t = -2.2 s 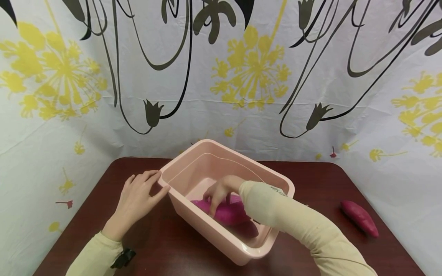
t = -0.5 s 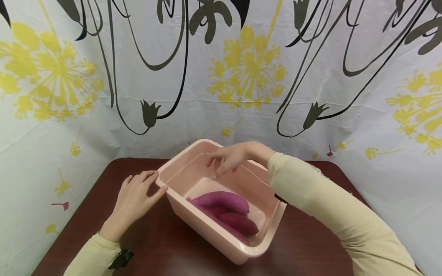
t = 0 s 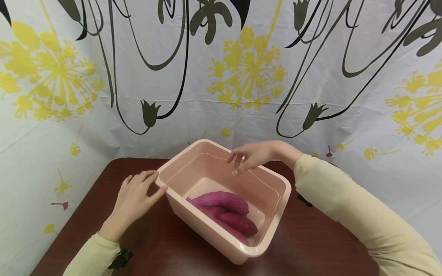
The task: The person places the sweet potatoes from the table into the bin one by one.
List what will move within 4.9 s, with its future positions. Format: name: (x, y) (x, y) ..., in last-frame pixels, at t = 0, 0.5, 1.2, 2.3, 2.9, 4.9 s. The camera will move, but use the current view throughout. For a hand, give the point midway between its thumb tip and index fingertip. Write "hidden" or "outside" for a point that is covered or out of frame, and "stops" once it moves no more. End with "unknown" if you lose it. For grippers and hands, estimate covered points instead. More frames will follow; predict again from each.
dark red sweet potato: (355, 214) (355, 214) (355, 214) (355, 214) (355, 214) (346, 218)
right hand: (234, 169) (258, 167) (292, 168) (337, 178) (348, 187) (353, 208)

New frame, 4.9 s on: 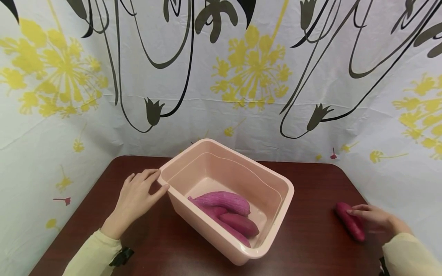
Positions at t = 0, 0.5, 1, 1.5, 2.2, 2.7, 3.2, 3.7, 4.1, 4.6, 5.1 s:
dark red sweet potato: (350, 222) (346, 222) (342, 222) (336, 222) (331, 217) (328, 214) (330, 212) (333, 208) (335, 203) (332, 194) (317, 182)
right hand: (357, 211) (351, 213) (346, 213) (339, 213) (331, 206) (327, 203) (327, 200) (330, 196) (332, 191) (328, 182) (312, 171)

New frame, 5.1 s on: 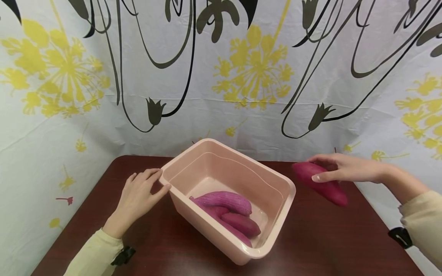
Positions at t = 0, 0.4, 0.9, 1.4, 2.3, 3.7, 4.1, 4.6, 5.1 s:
dark red sweet potato: (319, 182) (303, 174) (286, 164) (269, 160) (244, 163) (216, 180) (213, 190) (216, 200) (217, 207)
right hand: (314, 171) (298, 164) (282, 155) (264, 150) (239, 157) (210, 176) (208, 186) (211, 197) (215, 203)

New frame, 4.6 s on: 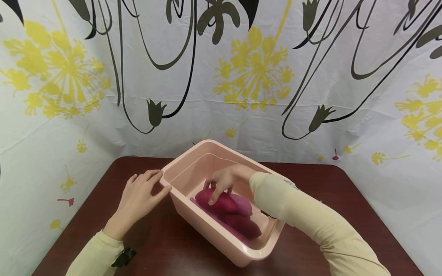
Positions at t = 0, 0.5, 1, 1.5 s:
right hand: (212, 198) (215, 204) (213, 199) (210, 187)

